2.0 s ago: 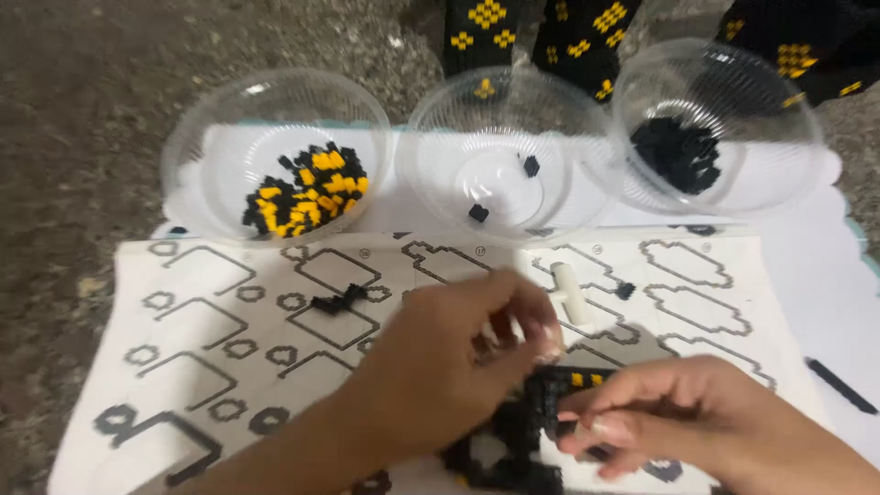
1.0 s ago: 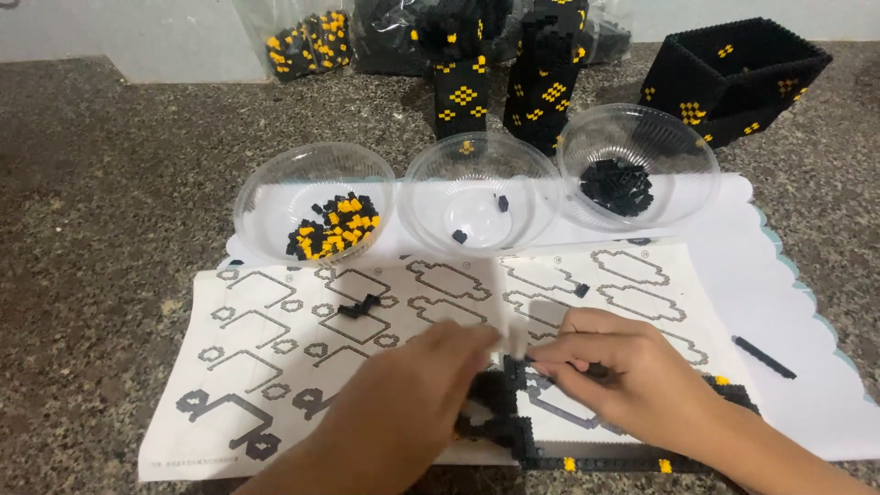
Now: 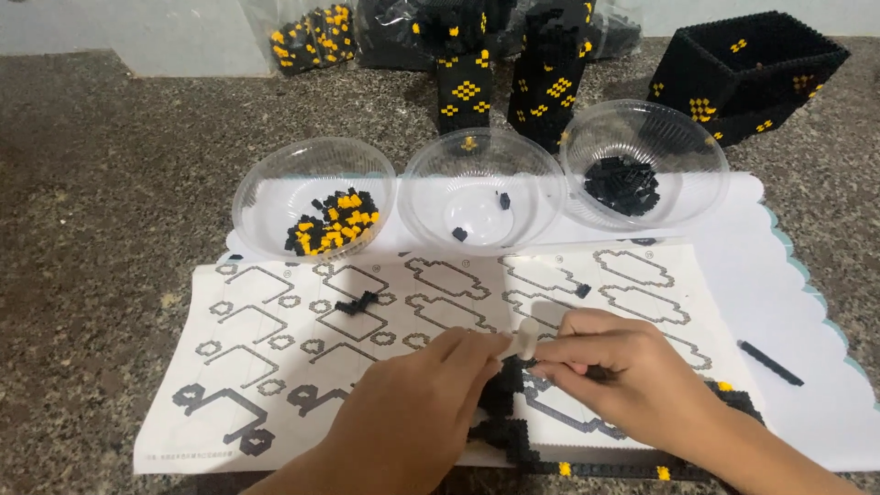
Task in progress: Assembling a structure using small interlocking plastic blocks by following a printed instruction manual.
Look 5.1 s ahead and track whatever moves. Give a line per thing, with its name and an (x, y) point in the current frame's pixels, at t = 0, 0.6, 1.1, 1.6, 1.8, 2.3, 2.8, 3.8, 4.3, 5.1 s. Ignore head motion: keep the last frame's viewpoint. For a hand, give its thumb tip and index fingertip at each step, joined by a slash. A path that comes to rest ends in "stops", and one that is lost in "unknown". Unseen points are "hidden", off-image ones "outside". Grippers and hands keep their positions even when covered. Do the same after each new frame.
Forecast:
small white plastic mallet: (520, 342) (524, 339) (509, 343) (515, 326) (516, 341) (515, 337) (467, 281) (479, 354) (445, 295) (571, 230)
black and yellow block frame with end loops: (605, 419) (607, 416) (605, 414) (598, 411) (598, 412) (599, 414) (595, 407) (615, 407) (606, 357) (587, 334)
left hand: (488, 370)/(505, 338) (490, 377)/(503, 341) (490, 372)/(493, 349) (488, 351)/(486, 354) (494, 355)/(494, 352) (490, 351)/(499, 340) (456, 305)/(465, 278) (505, 418)/(491, 358) (475, 295)/(457, 350) (570, 271)/(568, 263)
right hand: (539, 375)/(519, 361) (535, 370)/(536, 362) (534, 364)/(537, 357) (536, 368)/(517, 341) (537, 368)/(519, 346) (536, 370)/(516, 340) (598, 368)/(575, 381) (748, 459)/(731, 381) (731, 332)/(745, 428) unknown

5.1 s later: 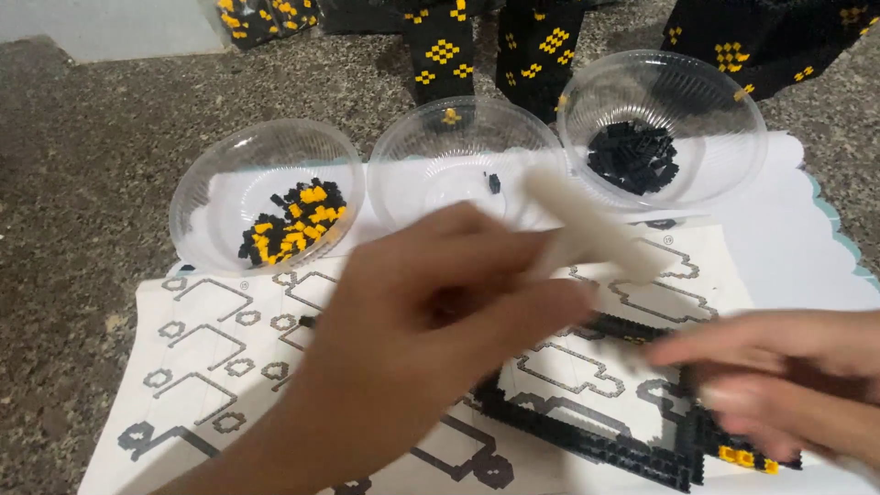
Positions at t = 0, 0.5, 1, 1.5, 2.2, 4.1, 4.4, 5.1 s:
small white plastic mallet: (571, 245) (702, 213) (632, 298) (625, 372) (615, 456) hidden (594, 450) (726, 389)
black and yellow block frame with end loops: (598, 392) (598, 392) (542, 329) (561, 338) (558, 343) (561, 339) (565, 342) (607, 373)
left hand: (571, 301)/(569, 284) (600, 333)/(617, 231) (466, 295)/(484, 257) (476, 362)/(472, 288) (475, 362)/(474, 293) (474, 359)/(476, 292) (477, 361)/(478, 293) (474, 379)/(473, 297)

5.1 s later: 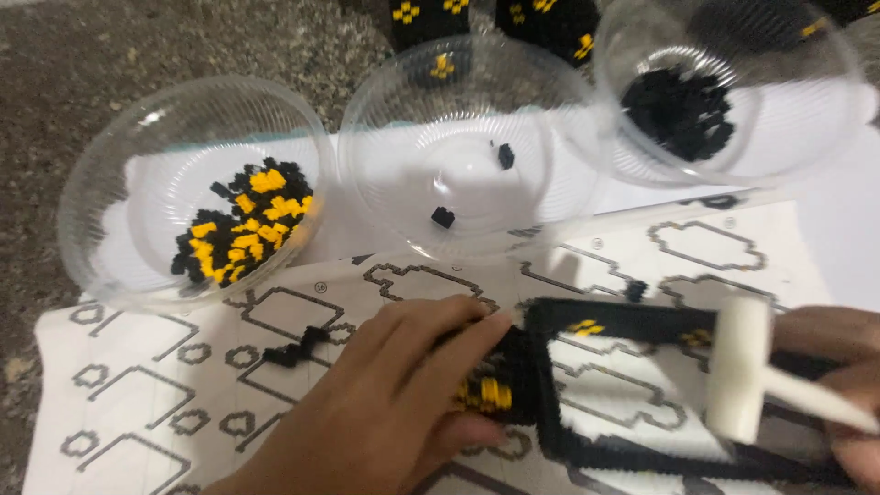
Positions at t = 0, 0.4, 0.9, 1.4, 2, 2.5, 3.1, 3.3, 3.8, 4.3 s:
small white plastic mallet: (784, 385) (753, 243) (687, 217) (666, 289) (634, 327) (645, 324) (648, 342) (649, 361) (621, 362) hidden
black and yellow block frame with end loops: (660, 388) (683, 419) (646, 421) (615, 416) (606, 414) (611, 420) (614, 420) (612, 422) stops
left hand: (507, 430)/(499, 317) (477, 386)/(471, 396) (469, 399)/(445, 425) (504, 457)/(472, 332) (488, 406)/(481, 328) (483, 405)/(489, 347) (485, 405)/(484, 338) (481, 405)/(480, 334) (483, 403)/(478, 336) (484, 405)/(481, 355)
right hand: (824, 438)/(793, 449) (794, 363)/(803, 348) (736, 258)/(714, 310) (734, 325)/(704, 324) (688, 364)/(655, 333) (693, 354)/(658, 337) (696, 376)/(654, 347) (688, 399)/(650, 364) (682, 388)/(638, 354) unknown

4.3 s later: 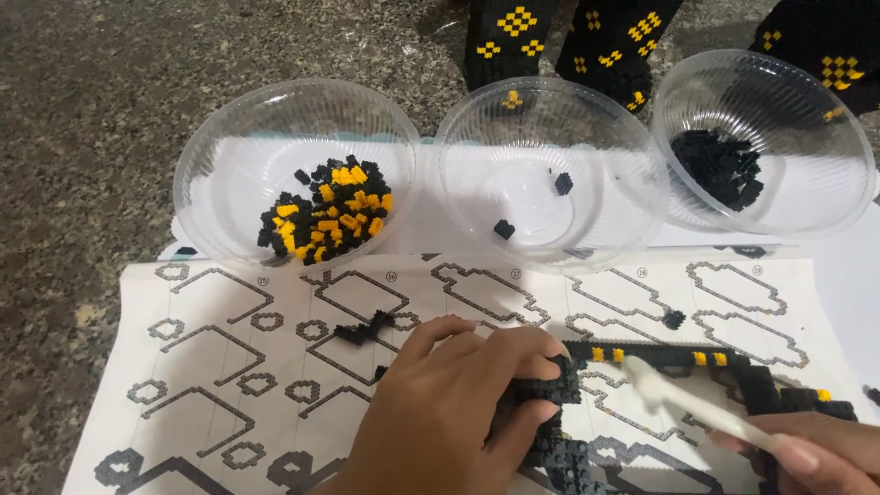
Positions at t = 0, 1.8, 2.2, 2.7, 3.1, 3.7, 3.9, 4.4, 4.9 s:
small white plastic mallet: hidden (876, 298) (749, 427) (669, 475) (654, 476) (636, 494) (638, 483) stops
black and yellow block frame with end loops: (663, 424) (695, 406) (676, 432) (668, 405) stops
left hand: (541, 398)/(549, 351) (577, 424)/(583, 450) outside (524, 484)/(572, 449) (531, 478)/(578, 443) (526, 474)/(572, 449) (529, 473)/(569, 450) (534, 488)/(575, 453) (535, 480)/(573, 450)

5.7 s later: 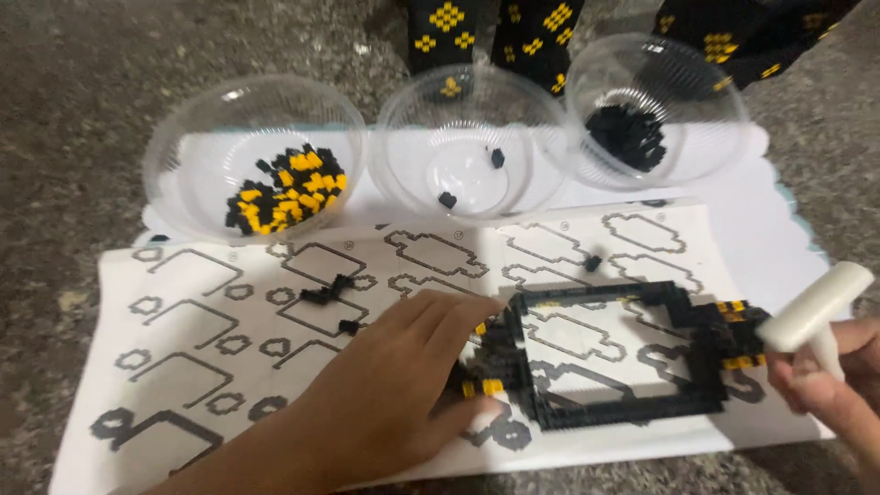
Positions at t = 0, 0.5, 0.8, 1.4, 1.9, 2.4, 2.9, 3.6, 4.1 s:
small white plastic mallet: (820, 330) (845, 281) (845, 269) (802, 278) (735, 319) (775, 196) (638, 233) (629, 230) (629, 230)
black and yellow block frame with end loops: (612, 355) (619, 326) (611, 308) (603, 319) (575, 360) (559, 353) (557, 329) (554, 344) (554, 344)
small black block: (593, 263) (593, 263) (593, 263) (593, 263) (593, 263) (593, 263) (593, 263) (596, 271) (627, 290)
left hand: (493, 405)/(503, 306) (461, 289)/(482, 339) (453, 295)/(493, 312) (445, 309)/(474, 333) (478, 374)/(438, 340) (473, 360)/(449, 339) (454, 343)/(454, 329) (416, 284)/(408, 258) (425, 289)/(427, 272)
right hand: (800, 375)/(799, 365) (811, 306)/(800, 317) (794, 300)/(806, 266) (763, 328)/(767, 302) (743, 365)/(726, 341) (781, 227)/(749, 216) (665, 249)/(655, 233) (655, 289)/(589, 276) (658, 291)/(625, 278)

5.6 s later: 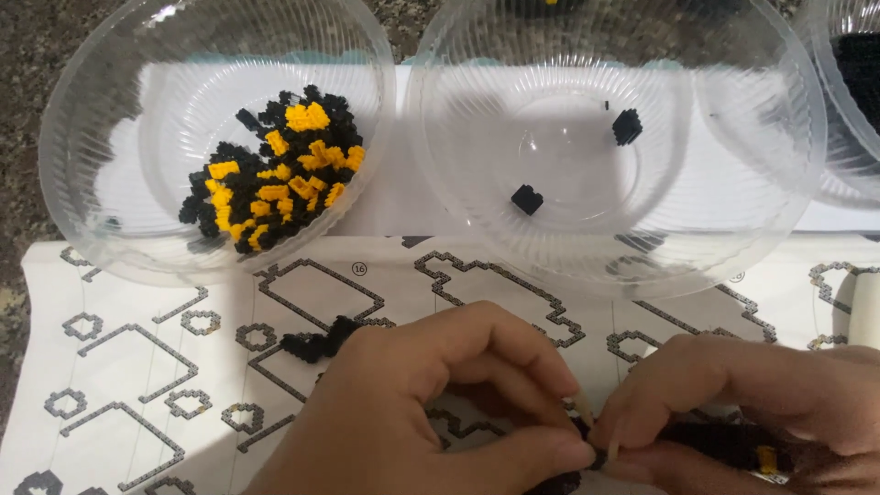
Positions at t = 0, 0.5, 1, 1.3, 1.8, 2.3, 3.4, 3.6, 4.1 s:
black and yellow block frame with end loops: (687, 474) outside outside outside outside outside outside outside outside
small black block: (595, 456) (589, 461) hidden hidden hidden hidden (542, 368) (569, 392) (600, 457)
left hand: (586, 454)/(568, 405) (579, 449)/(561, 400) (578, 457)/(557, 401) (575, 448)/(559, 411) (570, 443)/(574, 411) (578, 476)/(596, 476) (568, 437)/(574, 370) (582, 434)/(589, 386) (598, 475)/(606, 438)

